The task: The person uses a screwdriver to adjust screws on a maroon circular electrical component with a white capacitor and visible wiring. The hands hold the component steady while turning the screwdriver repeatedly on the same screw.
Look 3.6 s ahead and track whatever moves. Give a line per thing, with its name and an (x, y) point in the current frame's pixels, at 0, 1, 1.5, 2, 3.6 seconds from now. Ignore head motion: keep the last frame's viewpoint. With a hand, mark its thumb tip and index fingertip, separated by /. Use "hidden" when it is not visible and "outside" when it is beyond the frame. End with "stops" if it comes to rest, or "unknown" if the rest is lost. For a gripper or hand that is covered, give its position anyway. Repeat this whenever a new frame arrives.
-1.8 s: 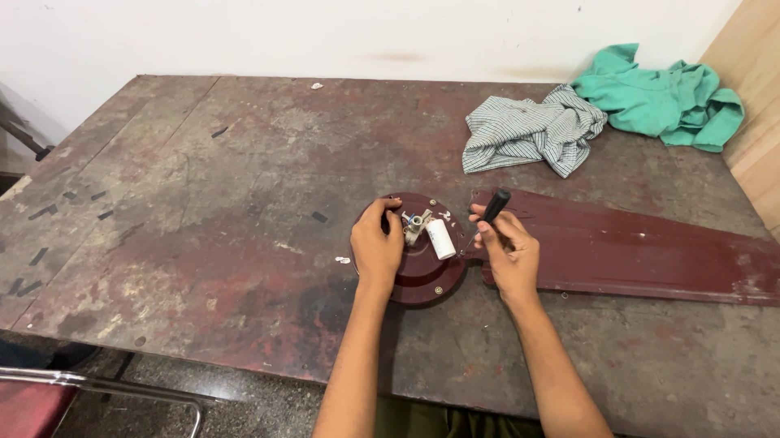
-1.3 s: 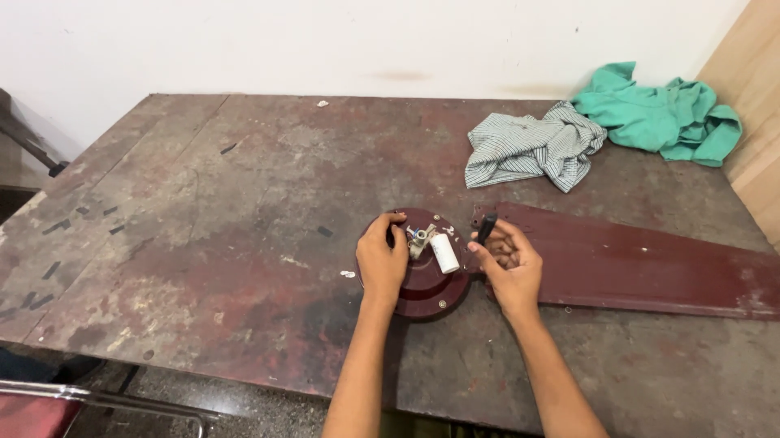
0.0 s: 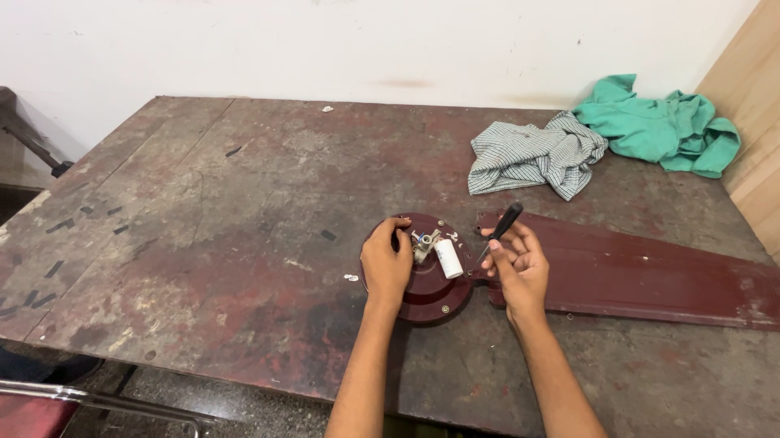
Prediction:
right hand: (494, 241)/(502, 221) (490, 247)/(493, 237) (481, 251)/(487, 240) (484, 249)/(487, 231) (500, 244)/(504, 220)

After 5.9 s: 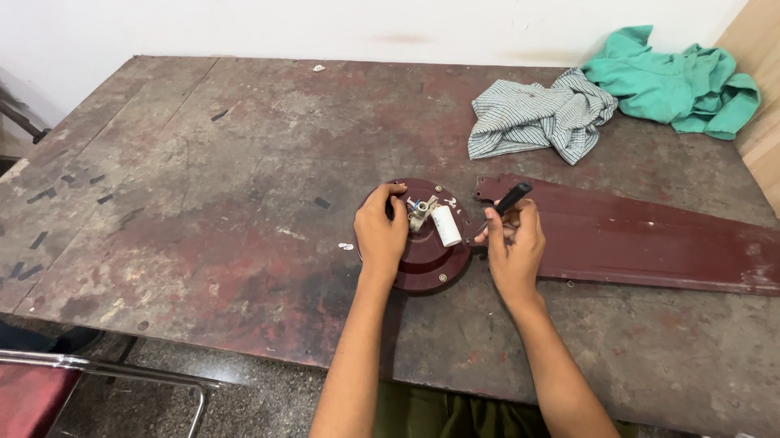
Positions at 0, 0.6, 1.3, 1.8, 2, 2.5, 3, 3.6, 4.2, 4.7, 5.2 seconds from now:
right hand: (489, 211)/(500, 205) (483, 210)/(477, 197) (486, 211)/(503, 181) (481, 214)/(496, 206) (480, 215)/(494, 205) (480, 215)/(503, 217) (485, 214)/(483, 193) (480, 213)/(484, 203) (491, 209)/(483, 198) stops

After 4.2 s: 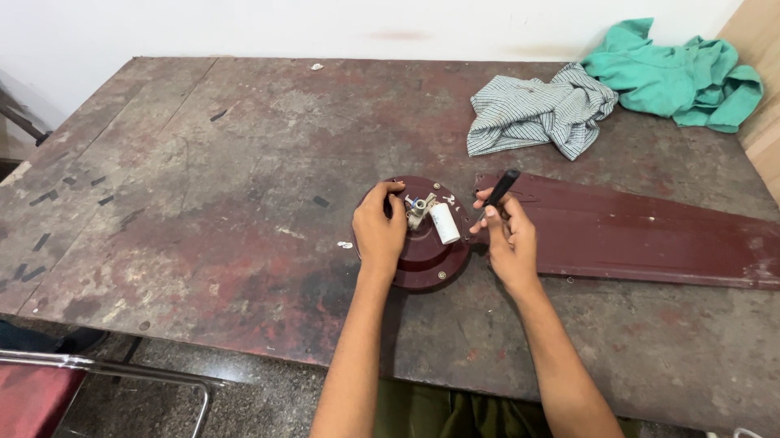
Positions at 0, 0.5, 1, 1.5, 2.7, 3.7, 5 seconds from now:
right hand: (488, 205)/(480, 193) (489, 205)/(479, 193) (478, 210)/(484, 191) (487, 208)/(499, 203) (476, 210)/(490, 208) (471, 214)/(492, 217) (483, 210)/(480, 196)

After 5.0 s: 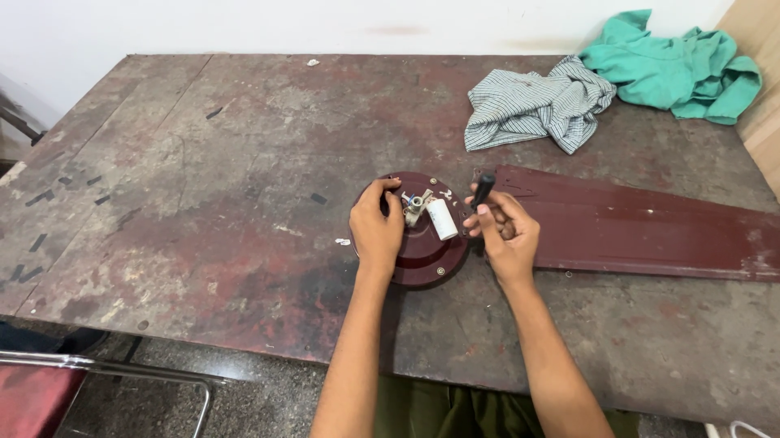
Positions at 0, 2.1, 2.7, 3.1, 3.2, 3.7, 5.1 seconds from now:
black-handled screwdriver: (479, 198) (488, 197) (481, 196) (491, 196) (494, 195) (492, 211) (482, 196)
right hand: (480, 205)/(477, 191) (478, 205)/(478, 193) (479, 204)/(479, 186) (482, 202)/(478, 188) (488, 200)/(481, 184) (471, 208)/(493, 208) (474, 206)/(484, 192)

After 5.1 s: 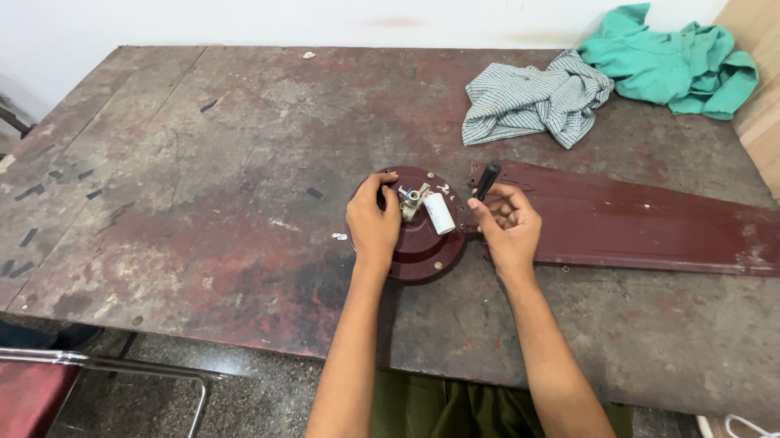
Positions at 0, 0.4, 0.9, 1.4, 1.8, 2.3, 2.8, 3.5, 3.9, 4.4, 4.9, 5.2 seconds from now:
black-handled screwdriver: (481, 191) (482, 197) (484, 186) (488, 192) (490, 186) (495, 187) (490, 189) (493, 189) (497, 188) (487, 186) (488, 200) (482, 191)
right hand: (473, 201)/(483, 187) (469, 205)/(482, 195) (481, 197)/(477, 183) (477, 199)/(485, 189) (488, 195)/(481, 180) (487, 195)/(488, 183) (481, 196)/(484, 185) (482, 195)/(488, 185) (486, 193)/(492, 184) (481, 197)/(480, 183) (471, 203)/(494, 198) (478, 200)/(480, 188)

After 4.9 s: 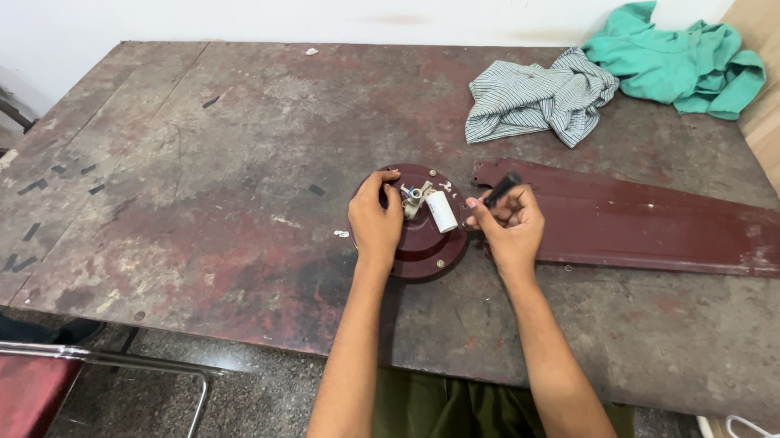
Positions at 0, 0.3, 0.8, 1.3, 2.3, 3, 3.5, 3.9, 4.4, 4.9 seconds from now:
right hand: (474, 201)/(497, 197) (481, 199)/(483, 187) (480, 198)/(486, 185) (478, 200)/(490, 201) (503, 198)/(491, 190) (488, 194)/(481, 187) (475, 197)/(477, 189) (487, 193)/(499, 186) (471, 203)/(480, 190) (466, 208)/(478, 199)

